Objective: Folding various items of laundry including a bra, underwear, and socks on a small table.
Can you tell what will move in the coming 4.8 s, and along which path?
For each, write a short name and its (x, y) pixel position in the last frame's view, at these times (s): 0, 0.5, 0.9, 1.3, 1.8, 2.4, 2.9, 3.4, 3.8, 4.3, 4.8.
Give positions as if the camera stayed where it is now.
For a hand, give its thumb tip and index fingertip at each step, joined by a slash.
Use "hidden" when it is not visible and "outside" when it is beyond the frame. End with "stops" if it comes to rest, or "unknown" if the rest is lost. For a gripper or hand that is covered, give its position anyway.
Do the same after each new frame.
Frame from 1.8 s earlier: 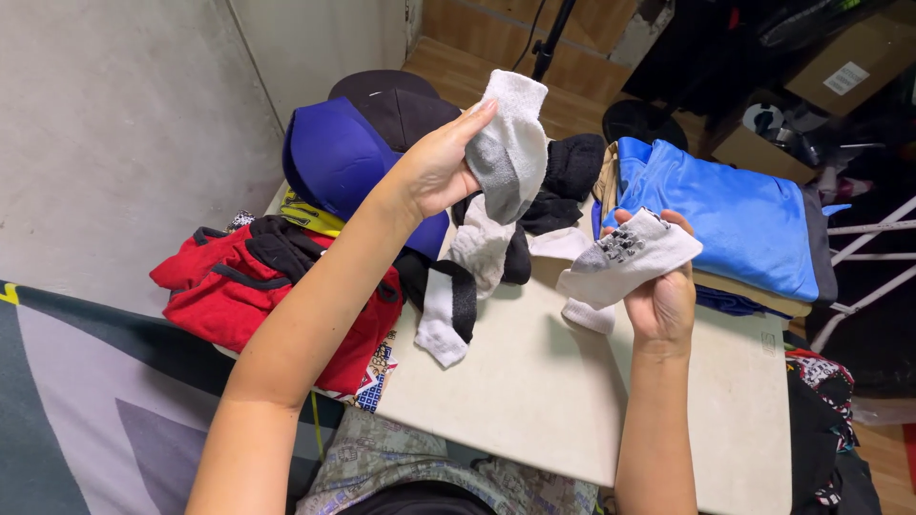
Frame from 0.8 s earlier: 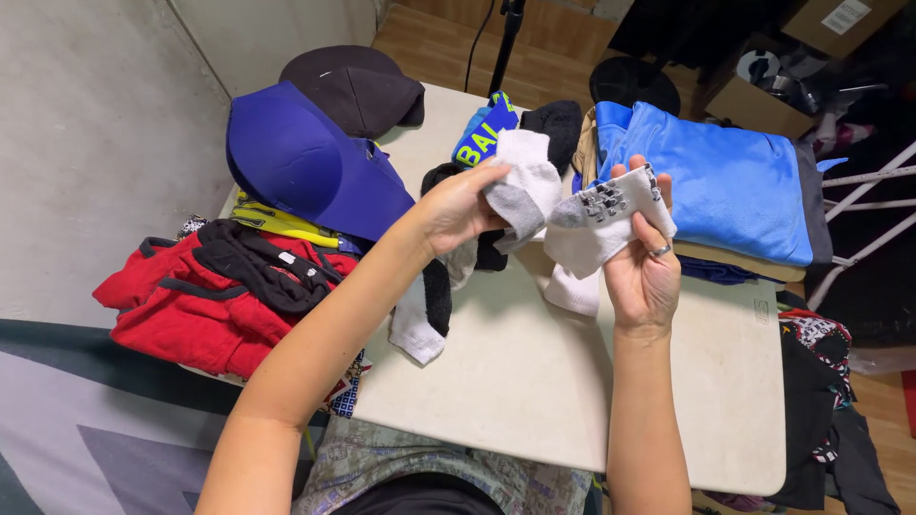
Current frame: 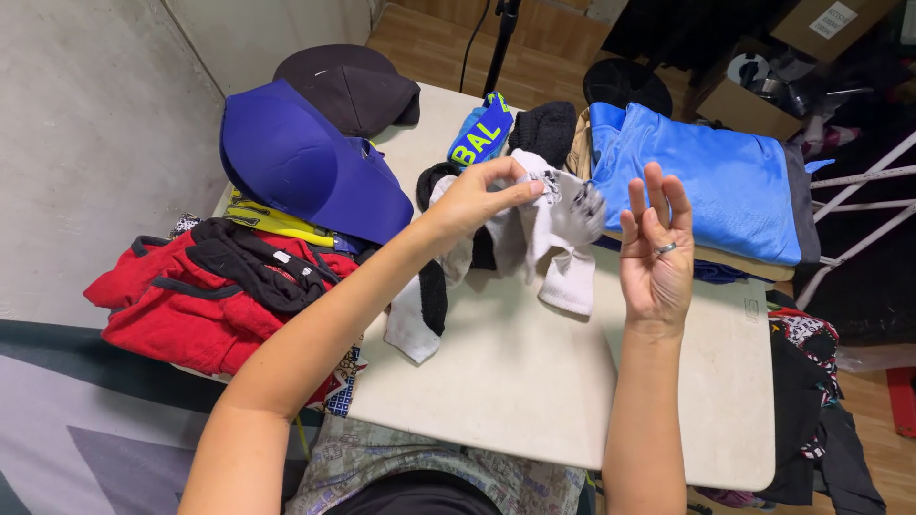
white sock with grey sole: (511, 222) (508, 229) (522, 189) (508, 195) (507, 196) (546, 145) (484, 139) (444, 135) (456, 113) stops
white sock with black pattern: (561, 212) (546, 218) (595, 241) (566, 243) (588, 240) (579, 151) (459, 65) (428, 153) (433, 136) stops
white sock with black sole: (418, 315) (418, 315) (418, 315) (418, 315) (418, 315) (418, 315) (418, 315) (418, 315) (419, 312) (424, 258) (517, 246)
plain white sock: (568, 282) (568, 282) (568, 282) (568, 282) (568, 282) (568, 282) (568, 282) (568, 282) (542, 244) (561, 270) (556, 239)
left hand: (541, 193)/(531, 198) (540, 188)/(535, 197) (503, 182)/(528, 138) (502, 158)/(520, 128) (514, 155)/(526, 161) (584, 138)/(567, 123) outside (464, 120)/(461, 108) (399, 309)/(425, 264) (433, 250)/(442, 226) (540, 223)/(540, 219)
right hand: (651, 216)/(675, 179) (552, 250)/(565, 192) (588, 227)/(607, 192) (576, 242)/(570, 228) (626, 211)/(600, 194) (652, 210)/(637, 182) (608, 218)/(594, 209) (574, 234)/(576, 223) (546, 248)/(551, 235) (598, 222)/(575, 214) (583, 228)/(577, 215)

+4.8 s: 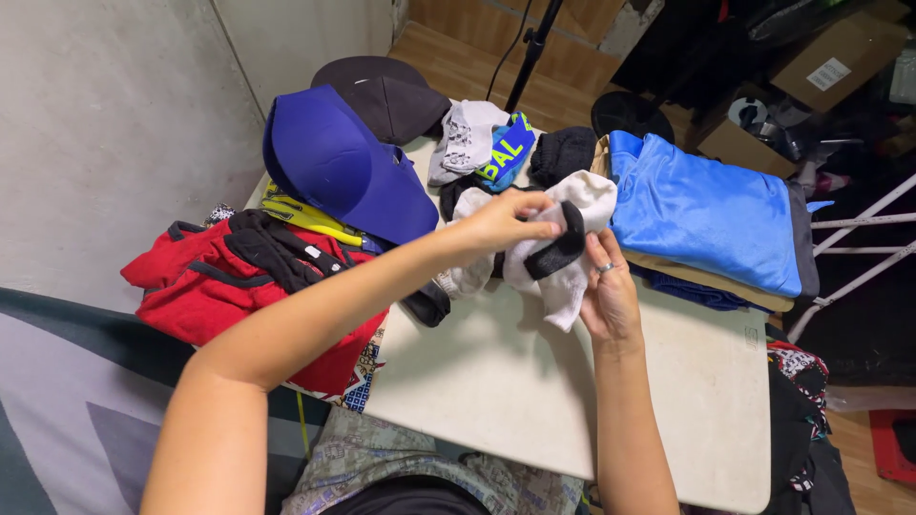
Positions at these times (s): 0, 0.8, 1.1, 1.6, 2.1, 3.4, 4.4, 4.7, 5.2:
white sock with black sole: (544, 246) (481, 127) (501, 125) (501, 125) hidden hidden hidden hidden hidden
plain white sock: (578, 243) (450, 168) (453, 162) hidden hidden hidden hidden hidden hidden
crumpled off-white sock: (467, 257) (467, 257) (467, 257) (471, 163) (461, 136) (433, 148) stops
loose black sock: (461, 193) (461, 193) (461, 193) (461, 193) (461, 193) (521, 124) (470, 117) (463, 142) (467, 142)
rolled black socks with white logo: (513, 250) (513, 250) (513, 250) (513, 250) (513, 250) (513, 250) (552, 181) (531, 195) (531, 195)
left hand: (556, 232)/(556, 229) (477, 94)/(484, 64) (508, 224)/(483, 188) (450, 151)/(476, 128) (433, 140)/(455, 119) (503, 138)/(521, 79) (460, 122)/(482, 64) (436, 133)/(456, 104) (622, 281)/(652, 269)
right hand: (594, 240)/(589, 228) (618, 233)/(593, 224) (617, 235)/(593, 226) (615, 238)/(597, 230) (616, 240)/(601, 231) (612, 238)/(600, 229) (541, 220)/(560, 194) (544, 242)/(560, 212) (798, 412)/(821, 410)

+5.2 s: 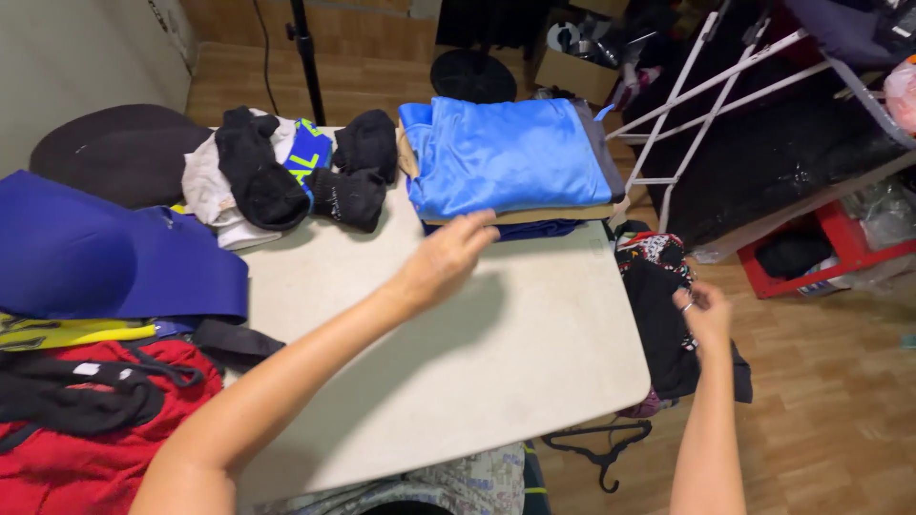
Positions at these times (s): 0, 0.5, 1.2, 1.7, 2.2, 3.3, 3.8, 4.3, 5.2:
black shorts: (663, 322) (654, 302) (863, 243) (724, 250) (298, 332) (303, 348) (243, 331) (334, 258) (276, 346)
left hand: (468, 250)/(487, 229) (490, 284)/(493, 271) (493, 277)/(491, 269) (571, 352)/(556, 236) (254, 207)/(298, 207) (126, 309)/(155, 268) (48, 224)/(90, 187) (172, 93)/(213, 98) (371, 233)/(365, 158)
right hand: (672, 293)/(689, 282) (634, 326)/(645, 310) outside outside (616, 129)/(632, 193) (311, 218)/(325, 189) (447, 134)/(432, 111) (645, 50)/(657, 60) (394, 143)/(391, 137)

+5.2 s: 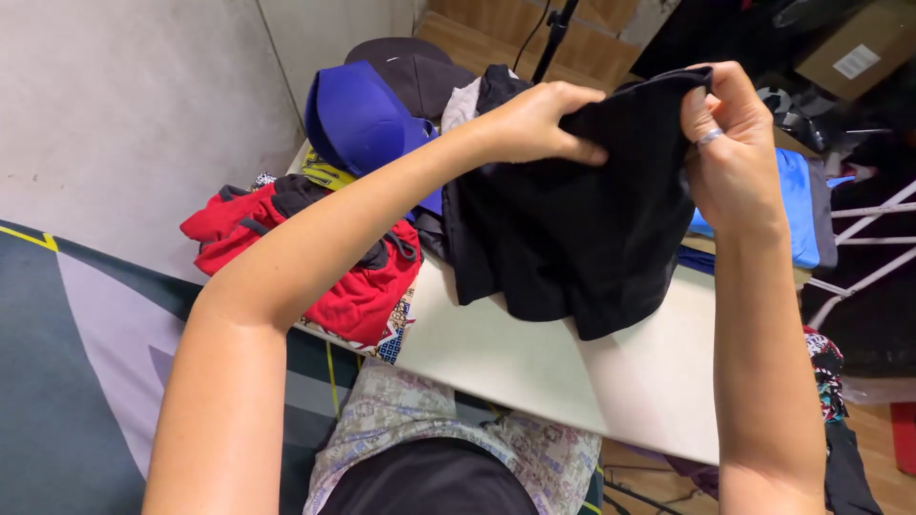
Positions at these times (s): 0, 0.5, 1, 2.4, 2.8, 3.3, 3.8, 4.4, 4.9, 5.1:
black shorts: (572, 207) (564, 158) (697, 130) (527, 165) (608, 220) (511, 240) (521, 241) (493, 226) (486, 219) (477, 213)
right hand: (684, 97)/(678, 93) (699, 229)/(695, 202) (798, 195)/(809, 169) (677, 243)/(677, 226) (881, 152)/(862, 143) (633, 220)/(644, 209) (666, 210)/(675, 205) (659, 145)/(653, 142) (501, 255)/(505, 216) (590, 255)/(606, 229)

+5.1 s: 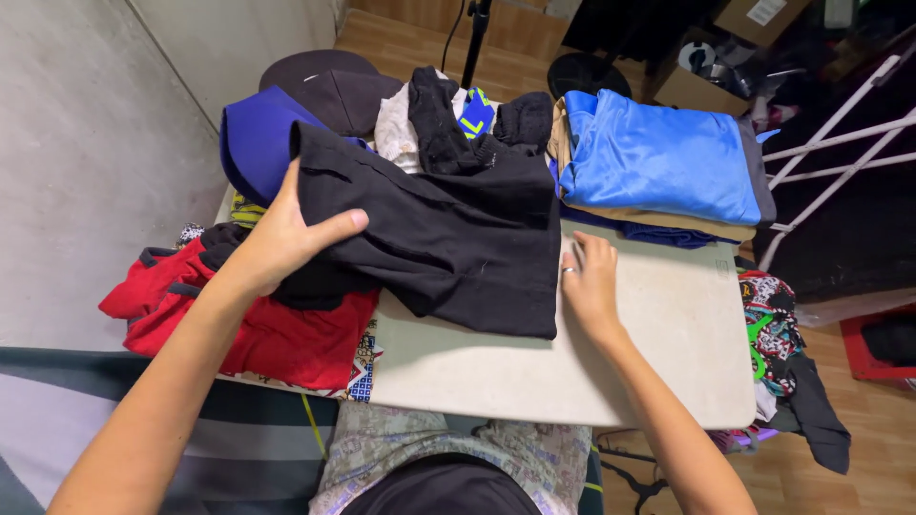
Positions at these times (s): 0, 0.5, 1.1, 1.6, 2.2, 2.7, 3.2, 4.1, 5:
black shorts: (437, 236) (457, 234) (465, 261) (464, 265) (532, 275) (534, 278) (524, 276) (289, 181) (265, 290)
left hand: (359, 215)/(333, 155) (383, 264)/(369, 156) (372, 261)/(329, 181) (365, 276)/(347, 177) (538, 274)/(543, 182) (496, 266)/(469, 220) (512, 238)/(496, 230) (191, 242)/(192, 190) (176, 314)/(163, 282)
right hand: (557, 255)/(569, 228) (587, 220)/(587, 204) (593, 186)/(593, 179) (480, 308)/(470, 272) (603, 241)/(552, 230) (579, 280)/(568, 255) (560, 269)/(592, 234) (389, 181)/(394, 114) (306, 346)/(272, 306)

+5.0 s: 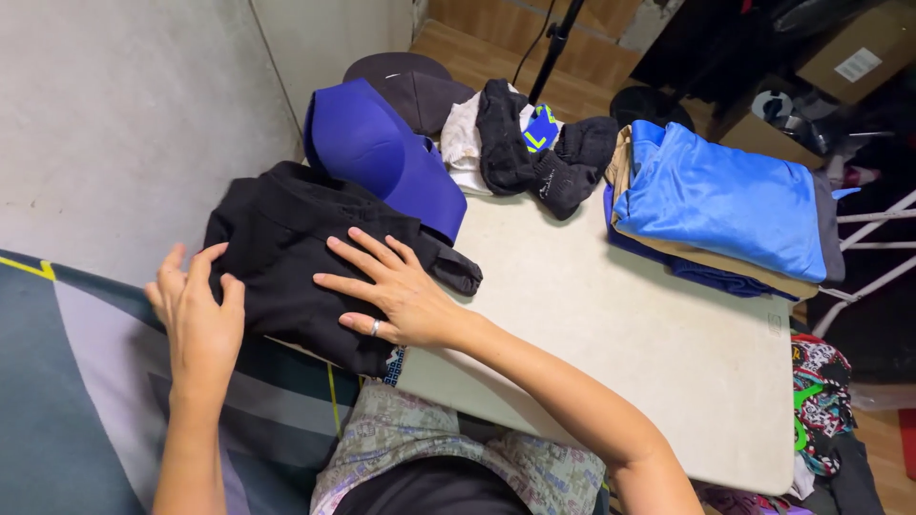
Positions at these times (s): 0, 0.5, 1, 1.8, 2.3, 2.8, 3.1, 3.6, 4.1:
multicolour patterned shorts: (822, 393) (822, 393) (822, 393) (822, 393) outside outside (872, 327) (659, 297) (613, 287)
green plastic hanger: (803, 412) (803, 412) (783, 405) (768, 399) outside outside outside (784, 206) (742, 214)
left hand: (230, 273)/(223, 242) (342, 238)/(316, 186) (633, 325)/(664, 282) (709, 353)/(718, 324) (702, 347)/(713, 317) (824, 381)/(836, 249) (742, 309)/(859, 230) (578, 247)/(625, 230) (536, 215)/(547, 197)
right hand: (344, 322)/(318, 279) (446, 292)/(442, 265) (846, 313)/(858, 348) (798, 415)/(794, 419) outside unknown

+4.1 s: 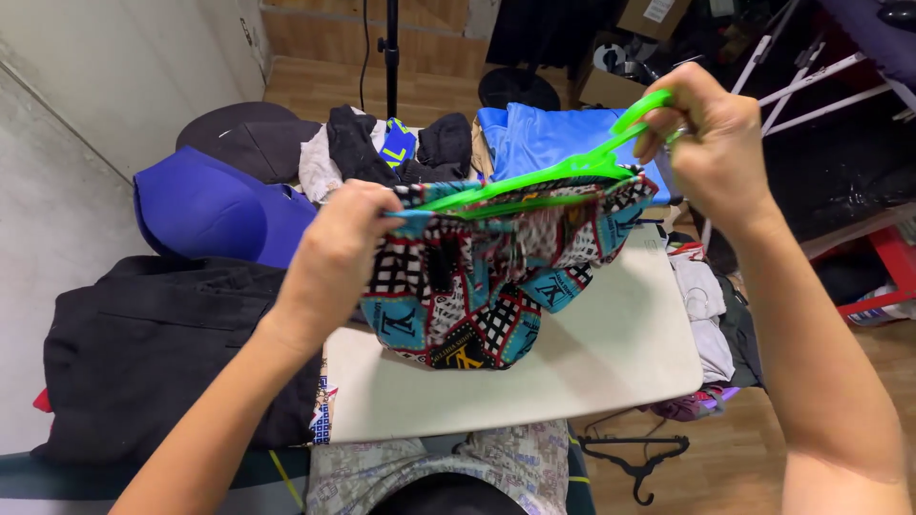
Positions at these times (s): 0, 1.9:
multicolour patterned shorts: (479, 272) (458, 307)
green plastic hanger: (572, 172) (665, 465)
left hand: (394, 228)/(394, 210) (502, 274)/(500, 270)
right hand: (669, 124)/(647, 112) outside

